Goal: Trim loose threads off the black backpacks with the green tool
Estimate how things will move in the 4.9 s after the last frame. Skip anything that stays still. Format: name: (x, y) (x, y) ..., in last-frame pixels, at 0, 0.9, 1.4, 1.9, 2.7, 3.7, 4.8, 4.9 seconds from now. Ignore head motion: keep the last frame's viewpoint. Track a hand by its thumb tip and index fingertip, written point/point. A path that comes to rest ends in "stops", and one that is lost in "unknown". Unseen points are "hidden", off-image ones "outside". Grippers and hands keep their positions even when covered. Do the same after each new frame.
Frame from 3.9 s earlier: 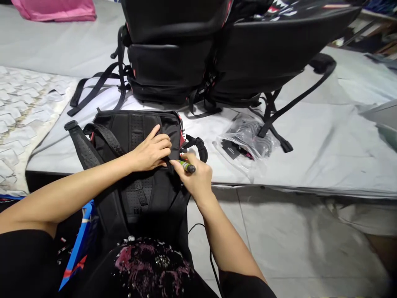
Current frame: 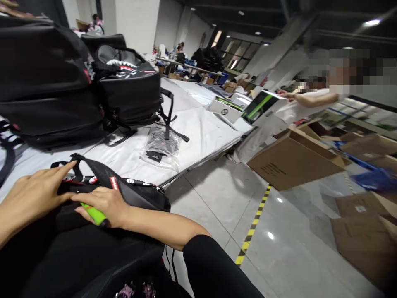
green pen-shaped trimming tool: (95, 214) (108, 199) (101, 198) (104, 197) (100, 200) (104, 200) stops
black shark-print backpack: (96, 232) (104, 225) (102, 224) (101, 221) stops
left hand: (73, 181)/(76, 161) (87, 203)/(91, 165) (89, 198)/(92, 167) (88, 197)/(87, 165) (84, 196)/(86, 167) (87, 193)/(87, 167) (85, 193)/(88, 167) (84, 192)/(87, 168)
right hand: (76, 210)/(73, 202) (90, 205)/(96, 199) (90, 209)/(88, 203) (97, 207)/(93, 203) (101, 204)/(90, 208) (102, 202)/(95, 208) (101, 204)/(92, 206) (100, 205)/(92, 206)

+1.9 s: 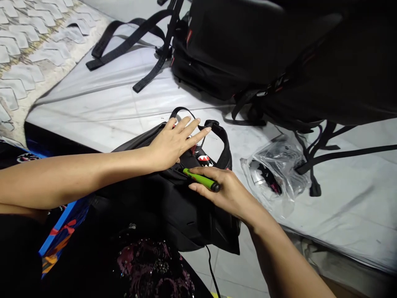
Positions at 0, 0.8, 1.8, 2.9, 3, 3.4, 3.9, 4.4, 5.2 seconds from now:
green pen-shaped trimming tool: (202, 180) (192, 175) (194, 178) (192, 175) (194, 177) (188, 174) (181, 176) (173, 167) (164, 166)
black shark-print backpack: (177, 190) (175, 190) (176, 190) (173, 187) (174, 187) (172, 189) (172, 199) (171, 201) (172, 195)
left hand: (179, 155)/(208, 128) (178, 153)/(203, 127) (182, 152)/(204, 128) (181, 150)/(204, 129) (180, 149)/(202, 128) (180, 148)/(200, 128) (156, 156)/(184, 117) (153, 150)/(182, 115) (148, 143)/(178, 121)
right hand: (189, 182)/(185, 172) (190, 178)/(180, 172) (191, 177)/(182, 175) (188, 178)/(180, 170) (188, 178)/(180, 171) (186, 176)/(178, 172) (176, 175)/(169, 166) (166, 168)/(161, 158) (157, 165)/(154, 156)

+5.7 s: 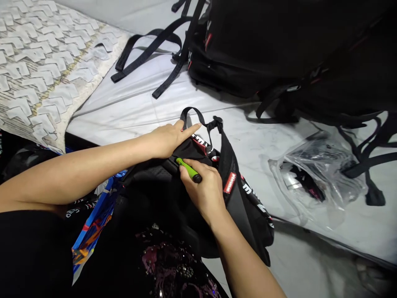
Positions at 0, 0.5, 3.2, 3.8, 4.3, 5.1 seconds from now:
green pen-shaped trimming tool: (189, 170) (189, 170) hidden (233, 158) (188, 158) (168, 143)
black shark-print backpack: (195, 199) (197, 200) hidden (194, 206) (194, 208) (183, 202)
right hand: (183, 168)/(181, 162) (181, 167)/(178, 159) (294, 181)/(300, 180) (225, 159)/(213, 153) (188, 160)/(180, 162) (166, 147)/(162, 145)

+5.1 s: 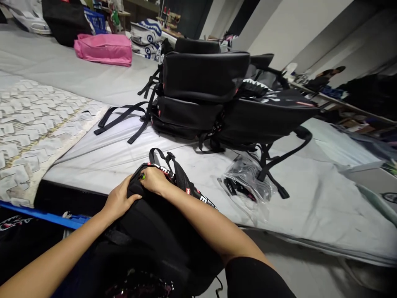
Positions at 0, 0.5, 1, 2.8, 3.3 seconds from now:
green pen-shaped trimming tool: (143, 176) (175, 190) (218, 207) hidden (251, 200)
black shark-print backpack: (161, 228) (163, 225) (168, 223) hidden (303, 85)
left hand: (140, 194)/(134, 175) (140, 194)/(134, 176) (143, 192)/(139, 185) outside (258, 121)/(283, 101)
right hand: (141, 180)/(139, 179) (140, 184)/(137, 182) (189, 205)/(184, 203) unknown

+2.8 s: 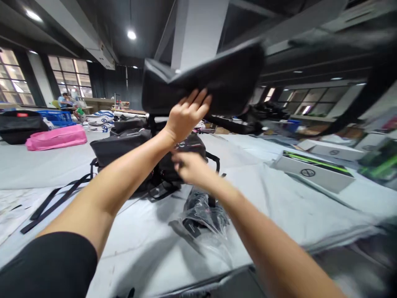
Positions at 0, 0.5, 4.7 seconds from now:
black shark-print backpack: (202, 81) (183, 140) hidden
left hand: (197, 109)/(209, 99) (173, 163)/(180, 147) unknown

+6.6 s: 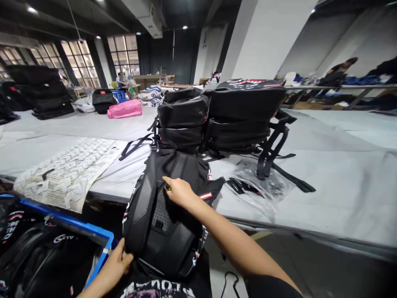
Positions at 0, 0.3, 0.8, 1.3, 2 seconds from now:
green pen-shaped trimming tool: hidden (183, 197) (218, 199) (210, 185) (218, 182)
black shark-print backpack: (167, 211) (173, 206) (172, 200) (175, 203) (171, 197)
right hand: (170, 186)/(166, 183) (186, 200)/(185, 196) (212, 199)/(212, 197) (205, 188)/(206, 188) (219, 169)/(212, 170)

